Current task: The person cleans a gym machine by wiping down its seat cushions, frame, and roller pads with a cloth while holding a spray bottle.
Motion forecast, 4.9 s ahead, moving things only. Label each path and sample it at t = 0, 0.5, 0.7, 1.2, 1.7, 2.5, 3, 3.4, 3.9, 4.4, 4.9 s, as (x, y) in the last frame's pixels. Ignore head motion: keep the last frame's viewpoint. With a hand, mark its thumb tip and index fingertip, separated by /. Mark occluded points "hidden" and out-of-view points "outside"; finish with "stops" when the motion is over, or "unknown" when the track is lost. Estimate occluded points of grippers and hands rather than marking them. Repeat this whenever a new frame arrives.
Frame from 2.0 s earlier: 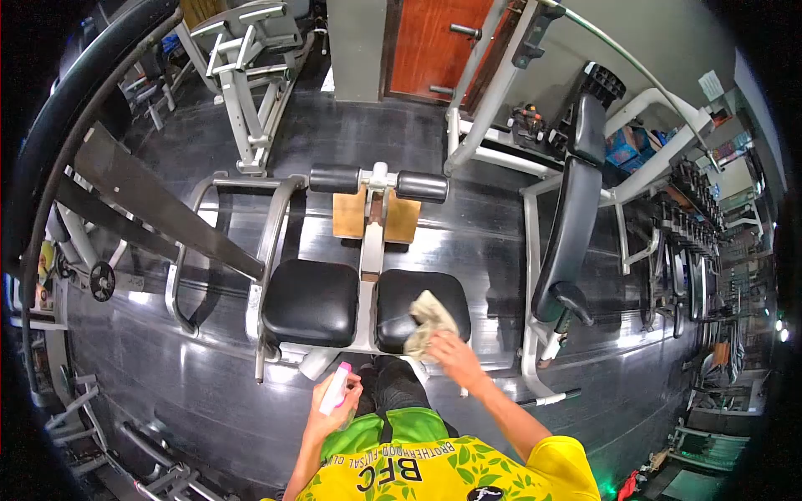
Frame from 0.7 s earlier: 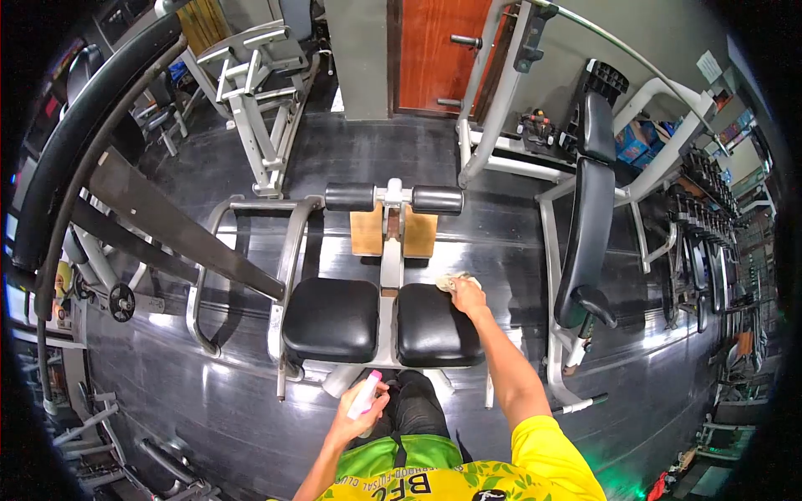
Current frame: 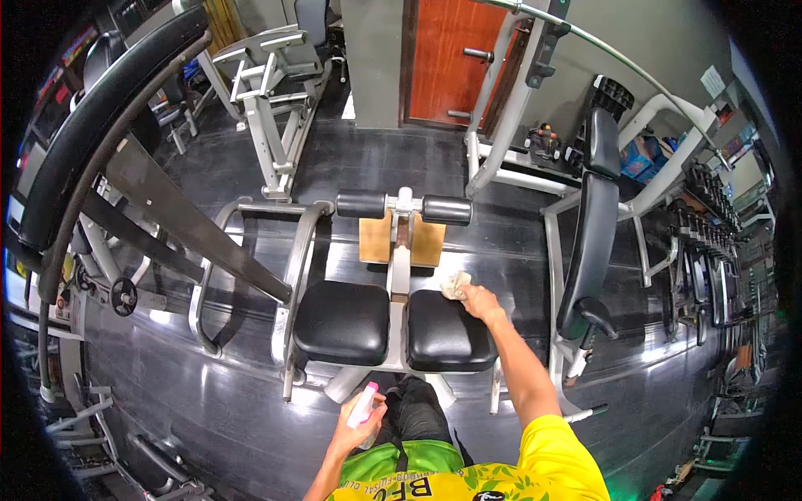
clear spray bottle with pink nozzle: (363, 408) (366, 412) (361, 414) (360, 418) (360, 414) (370, 389) (383, 381) (376, 386) (381, 398) (383, 419) (386, 417)
beige cleaning cloth: (455, 286) (440, 388) (442, 376) (435, 333) (451, 307) (438, 288) (462, 299) (468, 296) (471, 375) (482, 301) (457, 381)
left hand: (385, 408)/(383, 400) (389, 415)/(388, 405) (383, 416)/(381, 405) (382, 422)/(380, 411) (382, 417)/(380, 406) (395, 389)/(392, 380) (406, 381)/(404, 372) (399, 385)/(396, 376) (404, 401)/(402, 390) (406, 423)/(404, 414) (408, 421)/(407, 410)
right hand: (466, 302)/(457, 292) (452, 392)/(444, 381) (471, 354)/(465, 348) (449, 341)/(456, 321) (463, 316)/(462, 312) (446, 299)/(444, 298) (467, 293)/(465, 295) (468, 306)/(474, 303) (489, 367)/(488, 359) (481, 317)/(487, 308) (469, 372)/(470, 367)

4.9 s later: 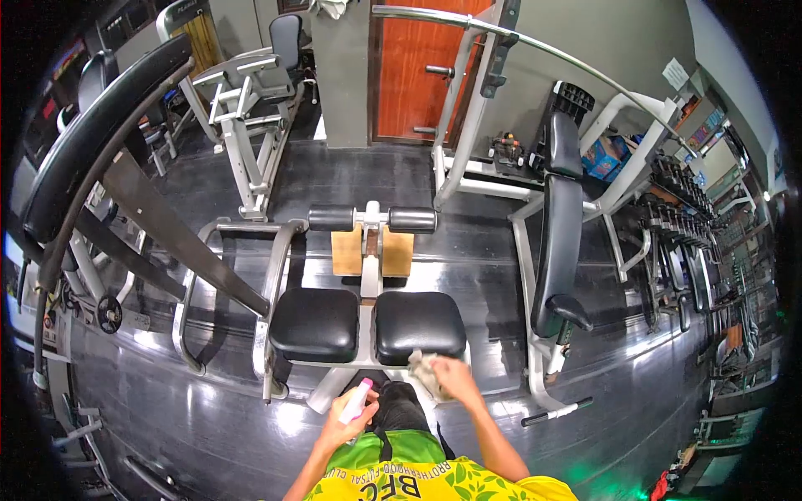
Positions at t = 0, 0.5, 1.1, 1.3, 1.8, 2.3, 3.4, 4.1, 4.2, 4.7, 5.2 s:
clear spray bottle with pink nozzle: (356, 405) (340, 415) (339, 413) (339, 414) (363, 412) (405, 423) (466, 433) (472, 425) (471, 430) (451, 446) (433, 454)
beige cleaning cloth: (425, 372) (405, 304) (356, 366) (378, 375) (436, 372) (490, 367) (528, 407) (484, 339) (472, 322) (466, 401) (462, 323)
left hand: (377, 407)/(375, 398) (364, 416)/(360, 406) (362, 414)/(358, 404) (364, 414)/(361, 404) (383, 416)/(382, 407) (420, 427)/(418, 417) (479, 429)/(474, 427) (484, 421)/(480, 416) (484, 427)/(480, 421) (466, 438)/(462, 435) (447, 447)/(442, 443)
right hand: (435, 362)/(436, 359) (408, 324)/(413, 318) (375, 388)/(365, 376) (398, 389)/(390, 377) (449, 386)/(443, 375) (501, 372)/(495, 371) (542, 406)/(533, 400) (483, 345)/(482, 334) (470, 344)/(471, 332) (476, 420)/(468, 413) (462, 333)/(462, 324)

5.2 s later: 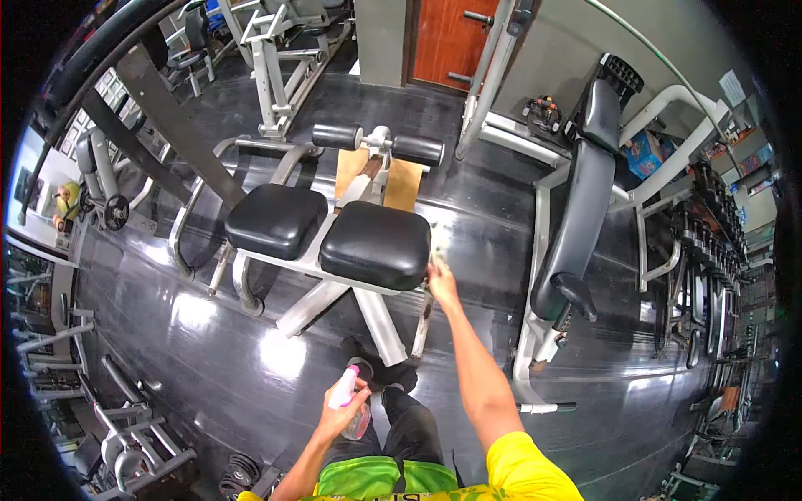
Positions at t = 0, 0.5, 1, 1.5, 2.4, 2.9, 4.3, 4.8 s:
clear spray bottle with pink nozzle: (347, 395) (350, 400) (339, 407) (338, 406) (334, 408) (336, 408) (345, 398) (340, 399)
beige cleaning cloth: (436, 257) (425, 324) (452, 275) (424, 291) (456, 292) (435, 288) (409, 356) (432, 282)
left hand: (367, 393)/(364, 386) (366, 392)/(364, 384) (355, 399)/(350, 389) (353, 397)/(348, 388) (348, 399)/(345, 393) (349, 399)/(345, 391) (366, 397)/(365, 389) (361, 399)/(359, 389)
right hand: (434, 267)/(437, 259) (422, 342)/(428, 334) (438, 307)/(442, 295) (417, 312)/(418, 303) (457, 284)/(449, 286) (439, 294)/(424, 292) (421, 366)/(414, 358) (423, 315)/(423, 300)

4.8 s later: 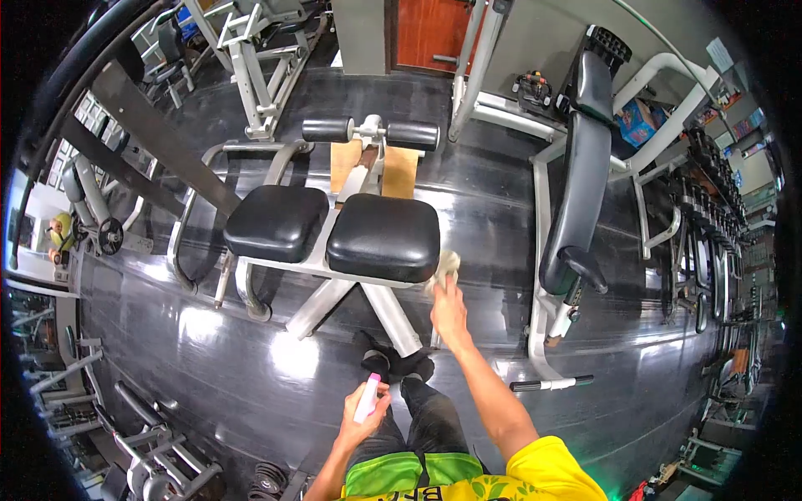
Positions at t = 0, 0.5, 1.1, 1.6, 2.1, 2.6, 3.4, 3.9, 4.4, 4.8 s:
clear spray bottle with pink nozzle: (367, 401) (361, 390) (360, 404) (380, 405) (393, 430) (372, 460) (476, 370) (524, 312) (460, 247) (424, 215)
beige cleaning cloth: (445, 269) (457, 371) (445, 284) (439, 376) (466, 362) (480, 383) (565, 321) (605, 250) (544, 184) (502, 139)
left hand: (389, 398)/(385, 388) (383, 387)/(380, 378) (382, 402)/(379, 392) (402, 406)/(399, 395) (420, 435)/(411, 416) (395, 458)/(397, 450) (499, 370)/(490, 353) (539, 301)/(533, 299) (473, 234)/(460, 232) (418, 195)/(412, 201)
right hand: (440, 304)/(438, 288) (465, 369)/(462, 362) (453, 277)/(437, 279) (449, 373)/(433, 374) (483, 369)/(471, 363) (498, 387)/(483, 372) (580, 326)/(569, 309) (618, 253)/(605, 240) (560, 182)/(544, 176) (515, 133)/(498, 133)

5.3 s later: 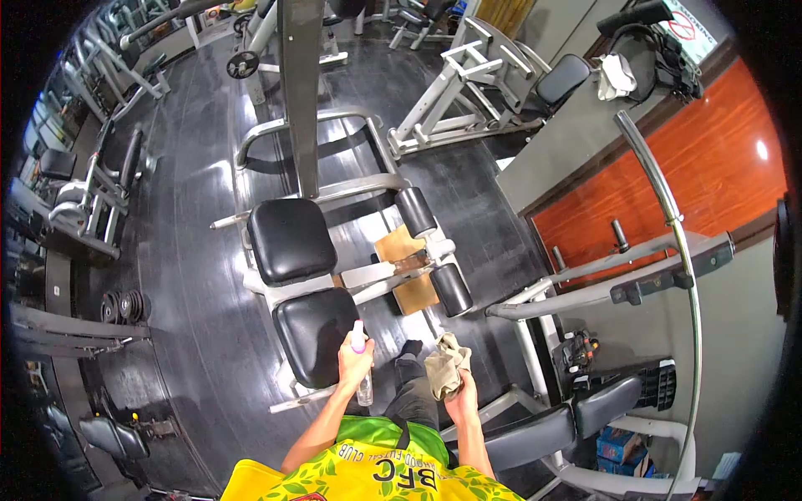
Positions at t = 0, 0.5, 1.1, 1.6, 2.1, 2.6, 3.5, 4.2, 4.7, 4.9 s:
clear spray bottle with pink nozzle: (360, 357) (373, 331) (336, 264) (330, 253) (319, 247) stops
beige cleaning cloth: (446, 366) (460, 317) (384, 258) (369, 259) (353, 270) (349, 277) (380, 264) (347, 272) (347, 274) (338, 273)
left hand: (372, 341)/(366, 340) (380, 320)/(379, 311) (340, 260)/(336, 250) (333, 251)/(327, 239) (316, 245)/(308, 233) stops
right hand: (460, 371)/(452, 359) (469, 321)/(460, 315) (381, 271)/(379, 269) (379, 276)/(373, 265) (371, 283)/(366, 270) (368, 292)/(358, 281) (378, 281)/(376, 275) (364, 282)/(360, 277) (363, 273)/(363, 272) (347, 275)/(346, 275)

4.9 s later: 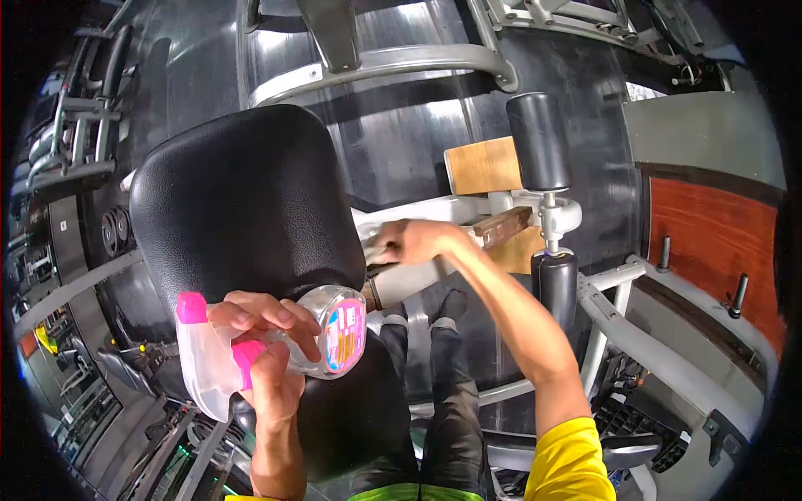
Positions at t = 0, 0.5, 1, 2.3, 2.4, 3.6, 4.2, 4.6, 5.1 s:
clear spray bottle with pink nozzle: (276, 343) (274, 347) (282, 345) (300, 334) (300, 334) (317, 335) (332, 342) (337, 347) (336, 350)
beige cleaning cloth: (373, 247) (387, 240) (399, 235) (371, 261) (369, 263) (374, 251) (416, 243) (488, 238) (474, 235)
left hand: (275, 349)/(239, 315) (278, 359)/(250, 307) (295, 344)/(261, 300) (311, 326)/(282, 277) (313, 326)/(284, 279) (327, 326)/(305, 279) (332, 329)/(307, 280) (334, 335)/(312, 281) (327, 336)/(306, 290)
right hand: (392, 257)/(389, 250) (381, 259)/(376, 256) (430, 237)/(429, 233) (376, 269)/(364, 257) (374, 268)/(362, 253) (406, 268)/(394, 262) (425, 291)/(419, 279) (474, 267)/(473, 253) (472, 268)/(469, 254)

